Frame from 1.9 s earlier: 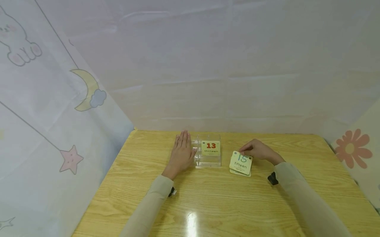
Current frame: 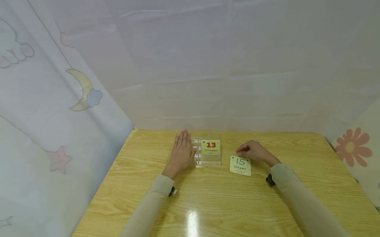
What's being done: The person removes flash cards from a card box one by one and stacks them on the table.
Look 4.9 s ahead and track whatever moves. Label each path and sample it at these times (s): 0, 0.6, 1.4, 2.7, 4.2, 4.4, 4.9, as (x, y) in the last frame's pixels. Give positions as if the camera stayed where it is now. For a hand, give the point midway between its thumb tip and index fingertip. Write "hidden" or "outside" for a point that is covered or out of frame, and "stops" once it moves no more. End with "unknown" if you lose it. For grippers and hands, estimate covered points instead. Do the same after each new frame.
right hand: (242, 154) (242, 149) (237, 146) (224, 144) (213, 147) stops

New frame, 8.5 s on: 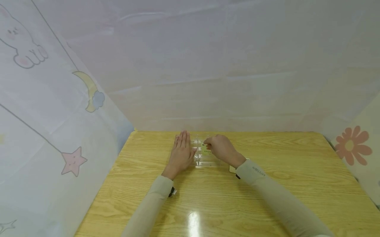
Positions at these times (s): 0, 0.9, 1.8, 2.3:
flash card with red 13: (208, 149) (210, 148) (210, 145) (212, 142)
right hand: (209, 147) (210, 142) (212, 137) (214, 134)

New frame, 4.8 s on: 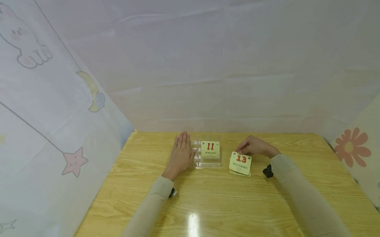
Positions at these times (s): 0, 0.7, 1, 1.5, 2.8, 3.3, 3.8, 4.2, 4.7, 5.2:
right hand: (242, 153) (240, 155) (240, 156) (240, 155) (239, 153) (237, 147) (232, 145) (230, 143) (226, 141) (222, 141)

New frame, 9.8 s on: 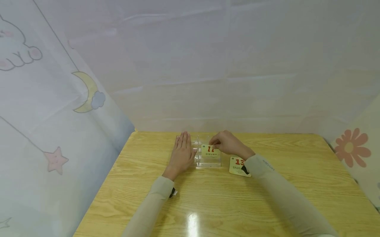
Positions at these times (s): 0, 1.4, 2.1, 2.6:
flash card with red 11: (211, 151) (210, 146) (210, 145) (213, 143)
right hand: (215, 146) (216, 139) (218, 137) (222, 136)

